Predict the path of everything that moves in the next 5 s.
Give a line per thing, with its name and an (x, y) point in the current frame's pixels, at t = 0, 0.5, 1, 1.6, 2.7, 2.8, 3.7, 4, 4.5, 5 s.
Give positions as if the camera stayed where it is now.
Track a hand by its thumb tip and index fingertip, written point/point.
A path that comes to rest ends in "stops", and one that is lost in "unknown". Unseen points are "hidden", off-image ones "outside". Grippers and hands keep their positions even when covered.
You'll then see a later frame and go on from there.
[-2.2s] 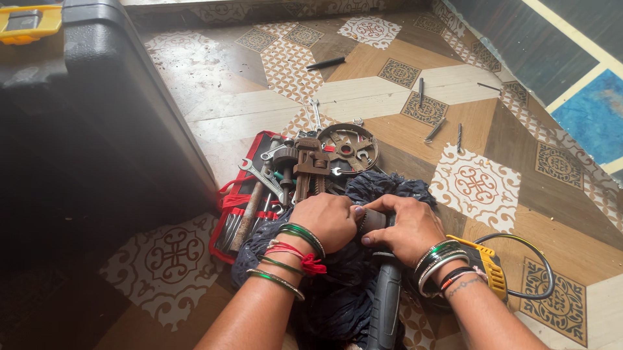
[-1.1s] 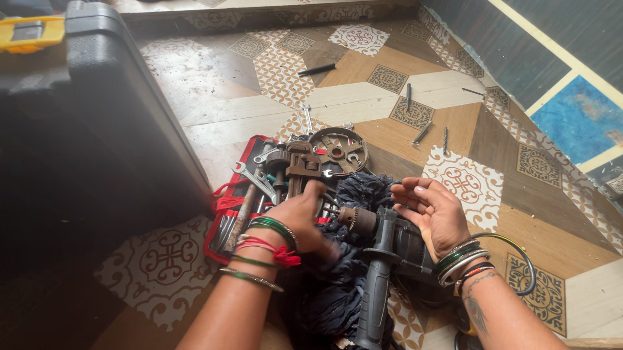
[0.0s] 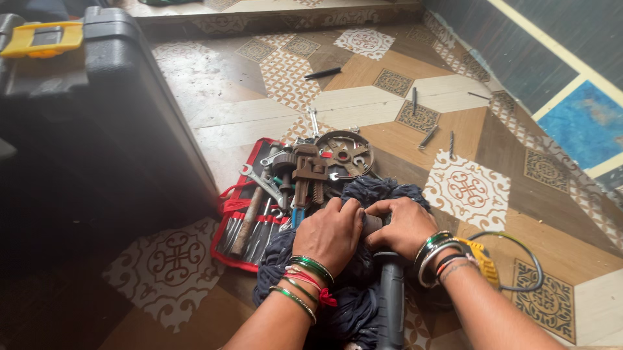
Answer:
yellow and black corded drill: (438, 255) (453, 253) (440, 252) (446, 254) (451, 255) (452, 254) (449, 250) (447, 256) (433, 253) (432, 256)
dark navy cloth: (346, 287) (340, 274) (316, 264) (341, 274) (359, 264) (356, 260) (389, 280) (383, 282) (344, 299) (358, 288)
left hand: (363, 211)/(353, 212) (347, 210)/(337, 213) (297, 205)/(307, 222) (327, 209)/(319, 223) (387, 194)/(368, 204) (375, 201)/(363, 200) (415, 224)/(405, 209) (424, 205)/(419, 197) (355, 212)/(341, 203) (384, 232)/(362, 228)
right hand: (371, 245)/(369, 216) (370, 247)/(365, 219) (363, 248)/(361, 221) (361, 250)/(360, 221) (418, 227)/(427, 228) (418, 227)/(427, 226) (433, 267)/(448, 220) (443, 285)/(457, 225) (432, 292)/(461, 240) (425, 291)/(460, 250)

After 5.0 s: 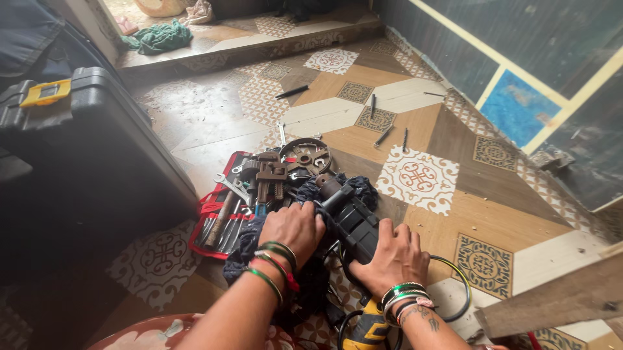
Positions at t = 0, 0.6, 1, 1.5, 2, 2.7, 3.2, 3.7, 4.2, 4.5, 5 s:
yellow and black corded drill: (364, 236) (362, 233) (358, 230) (377, 260) (387, 244) (390, 244) (395, 253) (392, 249) (362, 229) (350, 216) (350, 222)
dark navy cloth: (302, 267) (300, 265) (303, 256) (305, 281) (323, 284) (337, 345) (344, 348) (367, 317) (354, 296) (338, 277) (335, 278)
left hand: (320, 219)/(306, 219) (319, 218)/(305, 216) (304, 216)/(286, 214) (309, 205)/(293, 207) (318, 250)/(297, 247) (338, 245)/(317, 250) (296, 321)/(279, 284) (307, 304)/(303, 287) (316, 209)/(323, 188) (332, 208)/(328, 190) (333, 246)/(335, 190)
right hand: (356, 265)/(385, 228) (355, 262)/(382, 228) (347, 239)/(369, 209) (309, 267)/(301, 224) (345, 261)/(325, 259) (365, 332)/(372, 327) (382, 303)/(391, 295) (423, 250)/(413, 251) (396, 199)/(403, 196) (353, 205)/(354, 201) (345, 204)/(346, 200)

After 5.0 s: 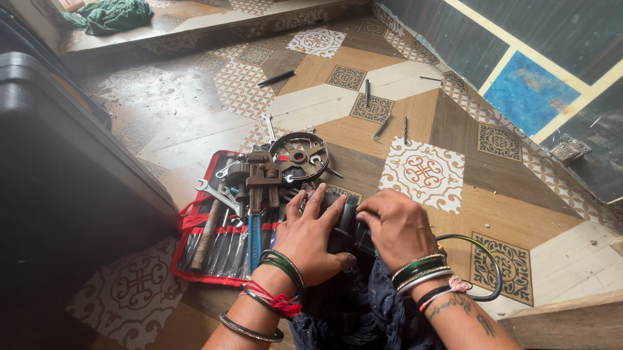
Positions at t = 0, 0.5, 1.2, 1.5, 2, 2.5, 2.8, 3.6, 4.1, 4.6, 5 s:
dark navy cloth: (355, 306) (354, 307) (350, 305) (364, 302) (358, 309) (346, 309) (351, 307) (368, 300) (366, 292) (349, 309) (347, 307)
left hand: (348, 264)/(344, 195) (339, 260)/(338, 194) (344, 254)/(341, 192) (345, 257)/(341, 191) (345, 258)/(342, 193) (345, 255)/(341, 193) (339, 255)/(340, 194) (342, 262)/(346, 195) (342, 257)/(342, 194) stops
right hand: (360, 215)/(361, 209) (366, 229)/(357, 210) (356, 224)/(366, 200) (361, 218)/(366, 203) (358, 221)/(362, 218) (353, 223)/(365, 199) (357, 215)/(375, 184) (376, 219)/(387, 202) (370, 205)/(381, 199) (356, 217)/(361, 216) (359, 208)/(364, 207)

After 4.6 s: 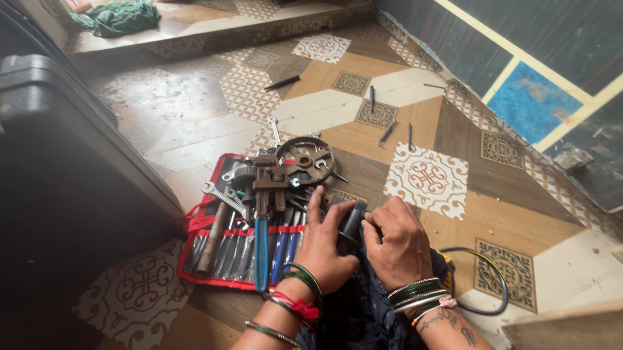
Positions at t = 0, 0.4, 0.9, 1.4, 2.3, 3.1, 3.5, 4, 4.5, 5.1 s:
yellow and black corded drill: (385, 245) (385, 242) (382, 244) (420, 275) (405, 251) (409, 256) (407, 246) (409, 258) (422, 294) (434, 297)
dark navy cloth: (360, 311) (358, 309) (354, 314) (393, 345) (382, 328) (412, 337) (389, 331) outside outside outside
left hand: (349, 257)/(352, 201) (350, 258)/(351, 201) (349, 261)/(349, 202) (381, 283)/(371, 233) (371, 234)/(370, 230) (395, 236)/(390, 233) (337, 228)/(336, 224) (321, 225)/(320, 221) (334, 268)/(328, 258) outside/(468, 289)
right hand: (367, 221)/(372, 220) (370, 212)/(374, 211) (365, 241)/(360, 235) (423, 280)/(414, 270) (426, 293)/(422, 234) (421, 275)/(411, 233) (421, 274)/(422, 229) (440, 293)/(431, 240) (455, 338)/(461, 269) (445, 342)/(480, 282)

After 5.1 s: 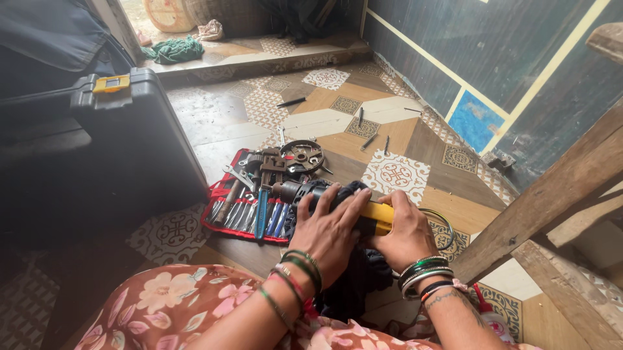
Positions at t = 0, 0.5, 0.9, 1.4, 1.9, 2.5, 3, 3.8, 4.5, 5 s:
dark navy cloth: (346, 267) (349, 266) (343, 269) (334, 272) (342, 273) (325, 267) (335, 274) (353, 272) (327, 258) (329, 258)
left hand: (354, 236)/(365, 190) (360, 239)/(369, 190) (340, 232)/(364, 202) (346, 189)/(342, 195) (350, 223)/(365, 200) (316, 178)/(310, 188) (314, 216)/(303, 188) (366, 202)/(372, 200) (403, 227)/(416, 226) (406, 220)/(417, 207)
right hand: (363, 238)/(384, 203) (375, 236)/(382, 204) (371, 238)/(382, 202) (373, 249)/(385, 212) (371, 252)/(382, 216) (373, 250)/(376, 209) (373, 254)/(380, 216) (376, 256)/(393, 214) (383, 234)/(395, 221) (378, 240)/(393, 222)

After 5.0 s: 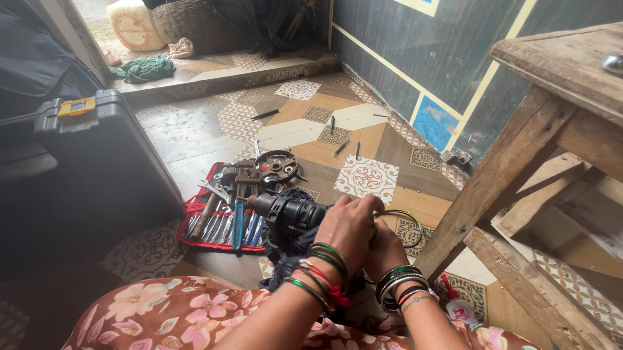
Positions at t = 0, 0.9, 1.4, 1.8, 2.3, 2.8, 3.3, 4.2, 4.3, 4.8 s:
yellow and black corded drill: (329, 222) (330, 221) (315, 190) (302, 193) (305, 185) (322, 133) (320, 190) (332, 182) (339, 183) (329, 169)
dark navy cloth: (297, 264) (324, 282) (339, 267) (339, 265) (324, 254) (308, 262) (290, 240) (349, 261) stops
left hand: (368, 223)/(377, 210) (332, 217)/(341, 203) (291, 178)/(296, 164) (281, 189)/(282, 174) (247, 167)/(243, 156) (196, 192)/(198, 180) (221, 130)/(219, 119) (311, 143)/(319, 153) (324, 145)/(333, 154) (310, 144)/(315, 147)
right hand: (347, 245)/(361, 226) (355, 254)/(357, 228) (348, 200)/(346, 186) (332, 182)/(330, 175) (319, 206)/(347, 181) (337, 139)/(383, 134) (326, 200)/(362, 179) (346, 205)/(369, 177) (345, 204)/(366, 176) (354, 181)/(367, 157)

